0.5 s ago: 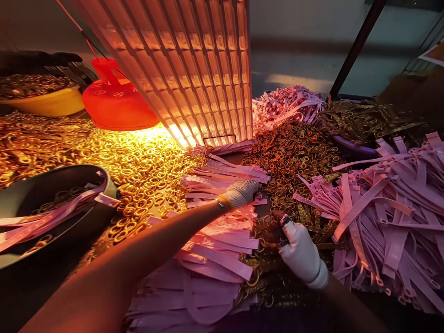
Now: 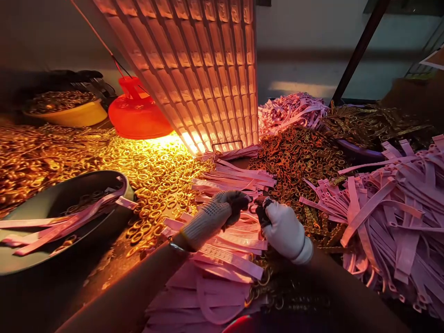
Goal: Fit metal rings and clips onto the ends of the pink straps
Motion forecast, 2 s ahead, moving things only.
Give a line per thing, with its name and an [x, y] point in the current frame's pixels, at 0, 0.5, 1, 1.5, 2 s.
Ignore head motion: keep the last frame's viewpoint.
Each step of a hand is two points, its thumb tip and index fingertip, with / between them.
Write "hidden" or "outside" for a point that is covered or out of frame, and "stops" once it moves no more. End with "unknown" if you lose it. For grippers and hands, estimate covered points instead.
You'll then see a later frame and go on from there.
pink strap: [225, 202] [219, 219] [221, 223] [230, 212] [229, 236]
brass metal clip: [257, 203] [249, 217] [246, 222] [250, 213] [283, 242]
left hand: [250, 199]/[244, 207] [243, 220]/[238, 232] [241, 224]/[245, 228] [222, 217]/[223, 219] [190, 204]/[210, 223]
right hand: [265, 218]/[258, 213] [258, 225]/[253, 222] [253, 228]/[254, 230] [251, 221]/[252, 219] [323, 192]/[317, 191]

